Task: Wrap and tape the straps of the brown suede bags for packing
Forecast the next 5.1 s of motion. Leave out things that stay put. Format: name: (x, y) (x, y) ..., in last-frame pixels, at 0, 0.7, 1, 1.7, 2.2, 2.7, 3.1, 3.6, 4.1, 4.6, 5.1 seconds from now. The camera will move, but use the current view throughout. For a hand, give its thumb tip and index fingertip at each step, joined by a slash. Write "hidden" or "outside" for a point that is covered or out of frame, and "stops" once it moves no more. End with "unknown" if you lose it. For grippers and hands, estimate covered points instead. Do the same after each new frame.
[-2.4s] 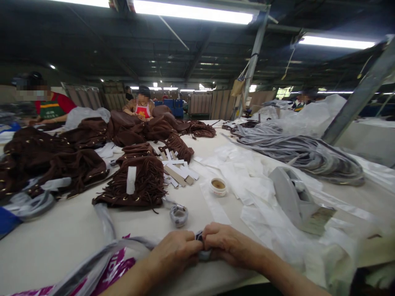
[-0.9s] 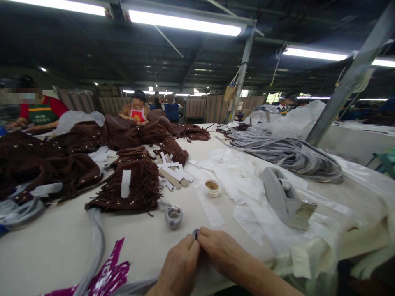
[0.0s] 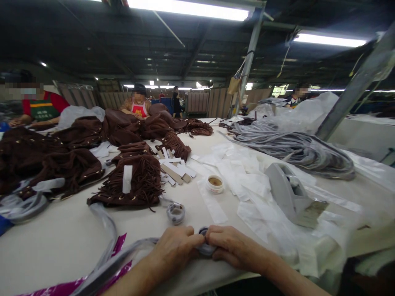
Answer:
gray wrapped bag strap: (206, 242) (206, 235) (207, 236) (208, 248) (213, 251) (213, 233) (217, 250) (217, 245) (223, 250) (219, 239) (215, 233)
left hand: (194, 248)/(197, 249) (200, 259)/(209, 253) (203, 266)/(214, 255) (179, 287)/(184, 291) (200, 242)/(203, 242) (211, 256)/(215, 254) (205, 257)/(209, 255) (207, 270)/(215, 253) (214, 256)/(219, 252) (216, 266)/(222, 261) (212, 257)/(218, 256)
right hand: (216, 255)/(215, 257) (216, 256)/(208, 254) (214, 255)/(214, 259) (216, 265)/(219, 264) (222, 263)/(228, 264) (225, 256)/(217, 255) (224, 263)/(227, 265) (224, 260)/(226, 264) (232, 263)/(234, 268) (229, 258)/(227, 261) (228, 256)/(219, 255)

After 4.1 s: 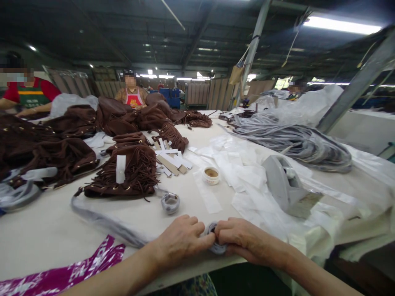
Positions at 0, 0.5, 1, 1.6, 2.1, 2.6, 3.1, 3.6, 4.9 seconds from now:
gray wrapped bag strap: (215, 238) (211, 228) (208, 222) (192, 236) (191, 233) (193, 236) (183, 238) (177, 229) (147, 232)
left hand: (206, 243)/(211, 240) (208, 253)/(213, 248) (204, 244)/(210, 243) (182, 259)/(190, 259) (181, 265)/(194, 247) (181, 248)/(189, 246) (177, 258)/(179, 254) (170, 255)/(178, 252) (144, 251)/(144, 254)
right hand: (223, 250)/(224, 255) (220, 245)/(218, 248) (219, 244)/(211, 242) (202, 257)/(196, 255) (198, 251)/(200, 255) (202, 250)/(204, 254) (187, 258)/(190, 261) (186, 247)/(181, 246) (150, 256)/(151, 253)

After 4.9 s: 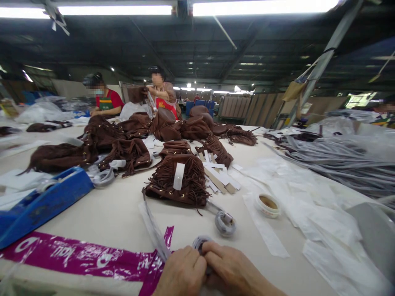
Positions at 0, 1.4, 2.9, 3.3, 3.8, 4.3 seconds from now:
gray wrapped bag strap: (201, 245) (183, 229) (186, 232) (185, 226) (182, 228) (183, 224)
left hand: (198, 264)/(201, 268) (179, 246)/(186, 243) (171, 235)/(178, 235) (184, 243)/(184, 248) (169, 237)/(175, 237) (172, 232)/(182, 223)
right hand: (205, 273)/(206, 271) (191, 248)/(187, 246) (197, 246)/(196, 247) (191, 245)/(189, 242) (188, 236)/(186, 241) (186, 238)/(184, 233)

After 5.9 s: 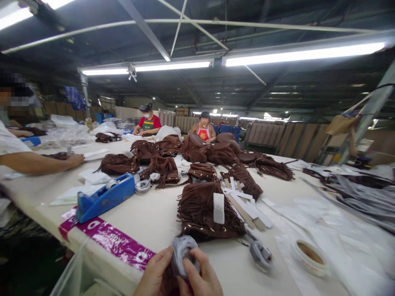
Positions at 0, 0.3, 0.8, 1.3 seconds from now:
gray wrapped bag strap: (185, 255) (184, 259) (185, 261) (180, 270)
left hand: (173, 248)/(181, 250) (174, 247)/(183, 249) (178, 247)/(185, 255) (182, 249)/(183, 261)

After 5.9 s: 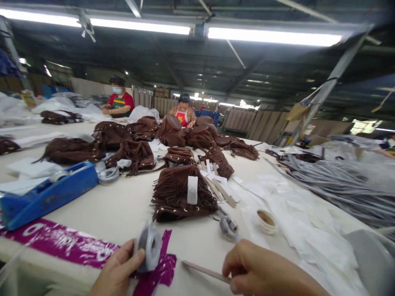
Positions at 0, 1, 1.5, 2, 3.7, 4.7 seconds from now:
gray wrapped bag strap: (149, 247) (163, 239) (158, 233) (151, 227) (147, 206) (151, 208)
thin cardboard strip: (207, 271) outside (164, 268) (194, 254) hidden (222, 199)
left hand: (149, 245)/(150, 242) (166, 243)/(167, 236) (159, 235)/(162, 229) (148, 228)/(152, 218) (141, 210)/(139, 198) (144, 213)/(144, 204)

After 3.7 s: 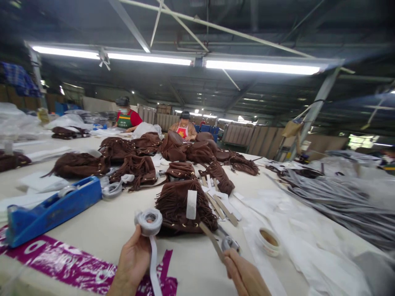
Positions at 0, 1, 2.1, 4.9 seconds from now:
gray wrapped bag strap: (149, 222) (154, 224) (138, 260) hidden
thin cardboard strip: hidden (223, 215) outside hidden
left hand: (144, 226)/(142, 213) (146, 229)/(147, 220) (140, 253)/(143, 257) unknown

